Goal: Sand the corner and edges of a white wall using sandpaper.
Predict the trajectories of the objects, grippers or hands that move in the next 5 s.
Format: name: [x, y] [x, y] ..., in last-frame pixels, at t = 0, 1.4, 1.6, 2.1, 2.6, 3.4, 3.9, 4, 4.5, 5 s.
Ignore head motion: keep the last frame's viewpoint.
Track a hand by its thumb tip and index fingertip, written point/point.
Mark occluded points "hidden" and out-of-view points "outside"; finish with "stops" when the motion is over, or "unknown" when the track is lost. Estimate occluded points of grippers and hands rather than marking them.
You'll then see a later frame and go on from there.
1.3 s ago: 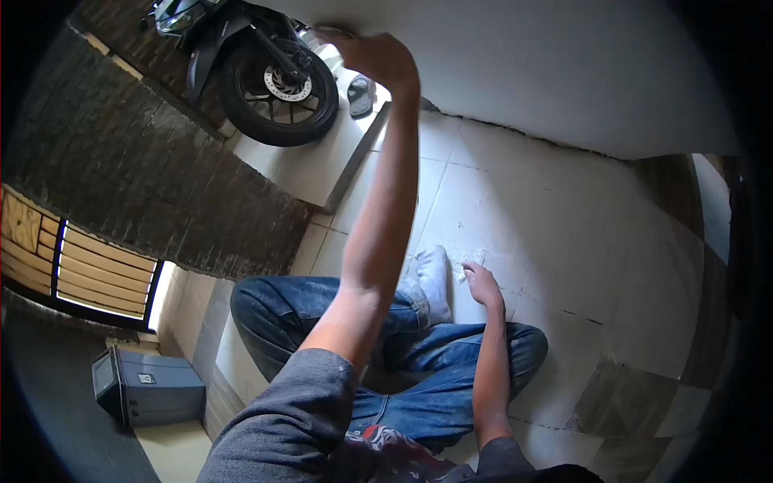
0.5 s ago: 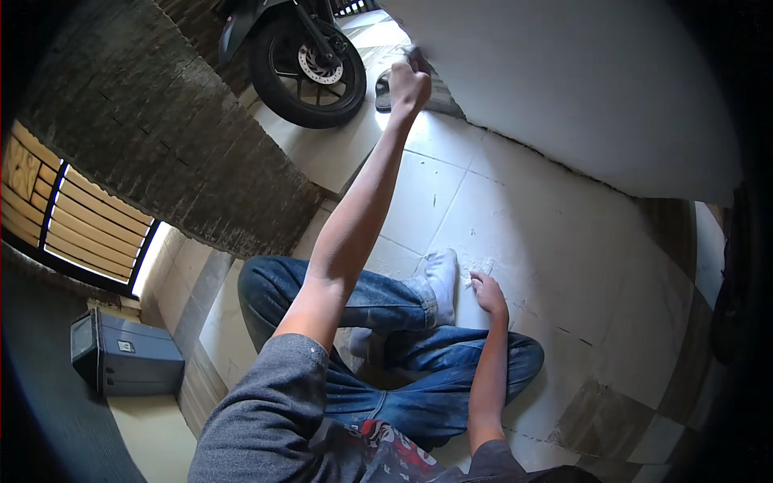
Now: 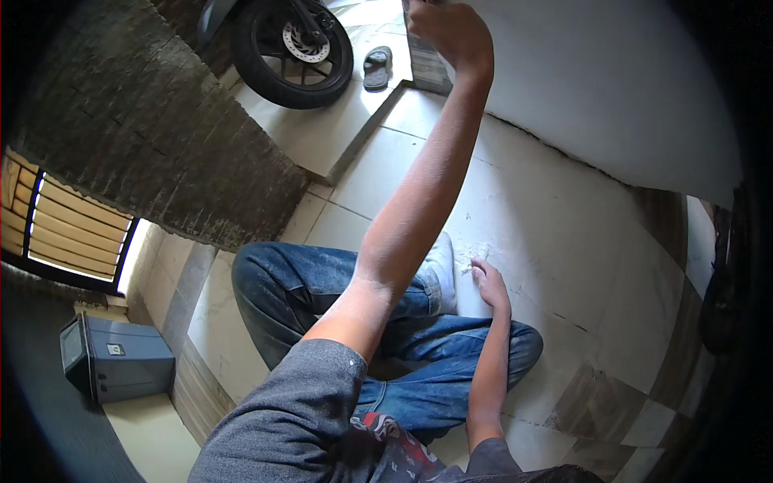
reddish-brown sandpaper piece: hidden [433, 87] [444, 84] [432, 44] [430, 39] [426, 90] [494, 174] [501, 201] [505, 262] [504, 255]
left hand: outside [430, 57]/outside [437, 57]/[419, 2] [421, 33]/[413, 2] [417, 22]/[414, 8] [412, 87]/[411, 67] [482, 162]/[498, 123] [488, 183]/[509, 139] [497, 260]/[517, 227] [490, 243]/[483, 235]
right hand: [476, 269]/[474, 261] [547, 357]/[554, 353] [547, 357]/[554, 352] [546, 354]/[553, 350] [545, 356]/[553, 351] [533, 354]/[541, 347] [544, 377]/[556, 362] [555, 369]/[569, 352] [500, 283]/[504, 269] [503, 282]/[506, 272]

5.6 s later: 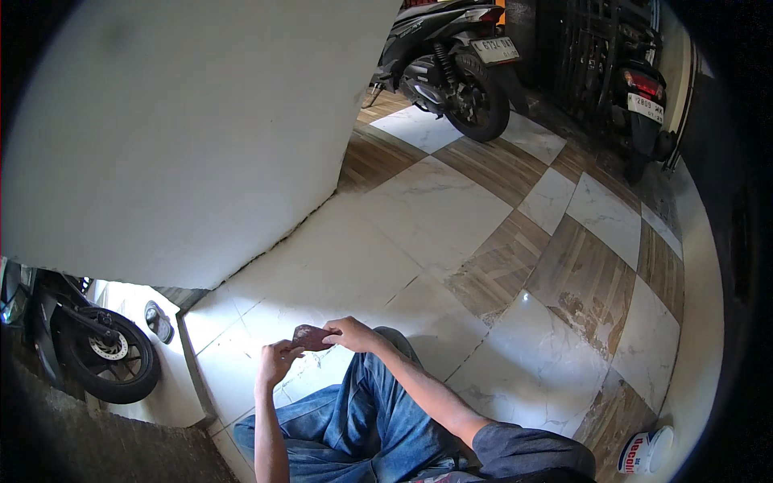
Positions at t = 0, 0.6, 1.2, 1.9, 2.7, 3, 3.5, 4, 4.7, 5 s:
reddish-brown sandpaper piece: [313, 337] [318, 338] [318, 344] [324, 343] [328, 344] [247, 329] [165, 281] [119, 279] [65, 289] [69, 282]
left hand: [303, 349]/[298, 349] [307, 350]/[305, 351] [310, 353]/[308, 355] [309, 358]/[310, 353] [323, 346]/[324, 343] [238, 327]/[245, 324] [161, 275]/[164, 271] [126, 279]/[109, 272] [74, 292]/[82, 289] [63, 291]/[58, 281]
right hand: [325, 342]/[324, 336] [328, 341]/[327, 337] [331, 344]/[330, 339] [334, 343]/[333, 338] [339, 340]/[339, 338] [347, 337]/[348, 336] [346, 338]/[347, 335] [343, 336]/[344, 333] stops

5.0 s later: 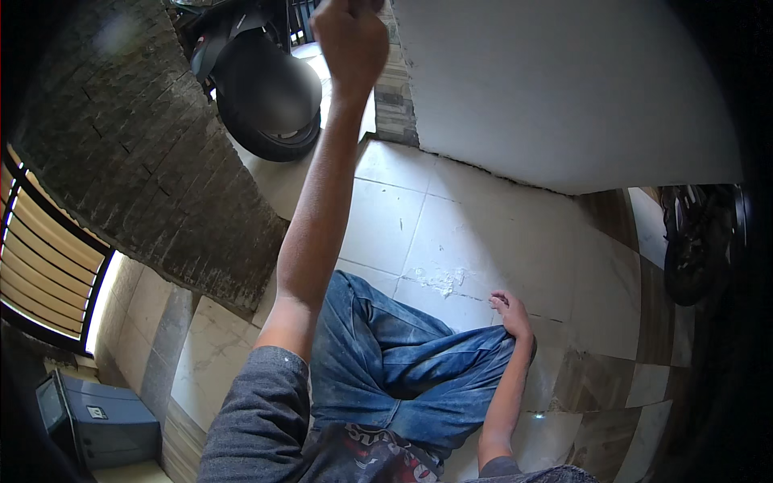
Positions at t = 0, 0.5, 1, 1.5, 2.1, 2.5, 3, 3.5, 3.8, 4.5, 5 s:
reddish-brown sandpaper piece: [368, 5] [422, 55] [436, 59] [445, 265] [448, 299] [443, 295] [447, 305] [444, 304] [446, 301] [446, 301] [455, 300]
left hand: [352, 4]/outside [435, 73]/[438, 66] [438, 72]/[444, 69] [444, 259]/[444, 251] [436, 313]/[434, 309] [429, 295]/[426, 296] [432, 298]/[434, 296] [437, 301]/[437, 290] [435, 297]/[437, 289] [435, 291]/[440, 284] [440, 299]/[443, 291]
right hand: [494, 299]/[494, 295] [495, 299]/[493, 295] [492, 299]/[490, 295] [479, 290]/[489, 273] [457, 296]/[461, 295] [457, 297]/[462, 299] [458, 300]/[460, 293] [456, 300]/[457, 294] [460, 298]/[459, 293] [462, 298]/[458, 294] [469, 296]/[466, 296]

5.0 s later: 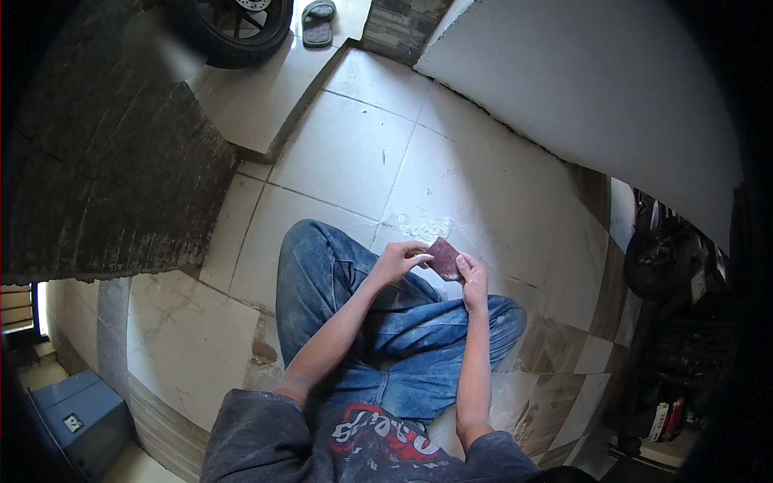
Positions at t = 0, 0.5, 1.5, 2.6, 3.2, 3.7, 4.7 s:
reddish-brown sandpaper piece: [443, 258] [466, 226] outside [453, 80] [489, 52] [673, 150] [431, 94]
left hand: [429, 258]/[433, 247] [424, 232]/[426, 213] [404, 215]/[406, 203] [403, 220]/[406, 211] [402, 224]/[407, 215] [404, 227]/[409, 218] [393, 239]/[406, 224]
right hand: [459, 256]/[453, 252] [470, 238]/[472, 223] [603, 20]/outside [450, 89]/[443, 77] [505, 82]/[491, 56] [627, 141]/[655, 134] [446, 115]/[440, 102]

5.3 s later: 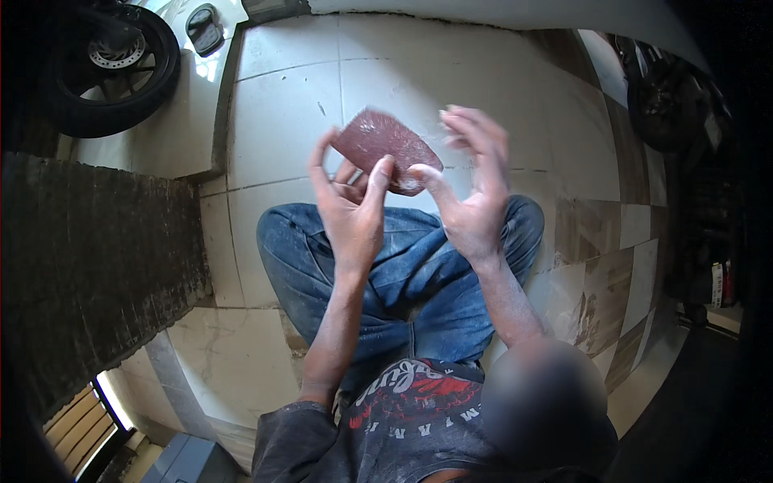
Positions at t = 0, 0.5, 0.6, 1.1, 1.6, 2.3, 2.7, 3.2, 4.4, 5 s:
reddish-brown sandpaper piece: [386, 150] [394, 189] stops
left hand: [386, 168]/[343, 135] [492, 282]/[471, 192] [520, 304]/[516, 235] [452, 245]/[461, 203] [419, 219]/[411, 198] [459, 296]/[478, 231] [451, 301]/[458, 205] [401, 306]/[378, 270] [466, 280]/[488, 282] [455, 293]/[466, 291]
right hand: [423, 168]/[452, 123] [496, 243]/[576, 233] [509, 281]/[592, 262] [483, 242]/[608, 243] [493, 220]/[614, 183] [452, 221]/[553, 180] [434, 240]/[515, 186] [452, 232]/[554, 196] [483, 269]/[627, 285] [461, 301]/[480, 291]

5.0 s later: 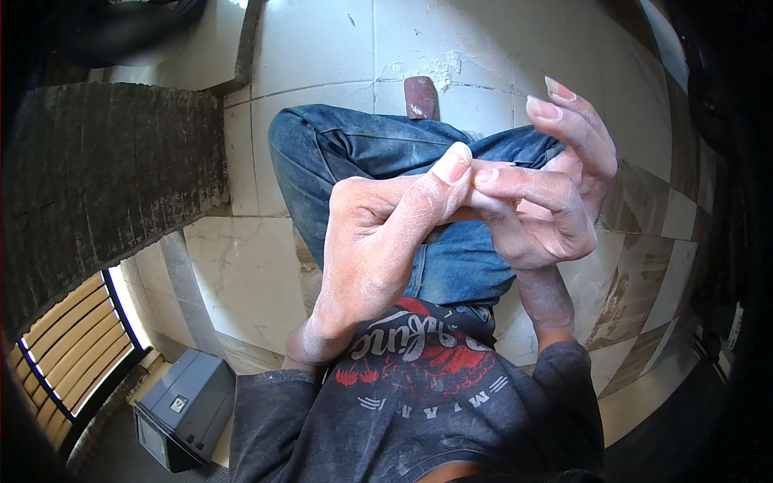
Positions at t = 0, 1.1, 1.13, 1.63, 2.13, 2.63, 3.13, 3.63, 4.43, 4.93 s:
reddish-brown sandpaper piece: [420, 98] [420, 98] [420, 98] [420, 98] [420, 98] [420, 98] [470, 91] outside hidden hidden
left hand: [443, 166]/[470, 184] [435, 162]/[491, 177] [435, 162]/[491, 180] [432, 162]/[489, 180] [426, 154]/[485, 181] [418, 74]/[395, 60] [471, 90]/[461, 74] [404, 71]/[389, 53] [418, 96]/[414, 84] [420, 96]/[416, 86]
right hand: [456, 187]/[482, 175] [464, 178]/[474, 193] [466, 179]/[476, 196] [466, 183]/[484, 200] [444, 187]/[476, 196] [532, 70]/[548, 64] [483, 100]/[496, 67] [531, 13]/[528, 5] unknown

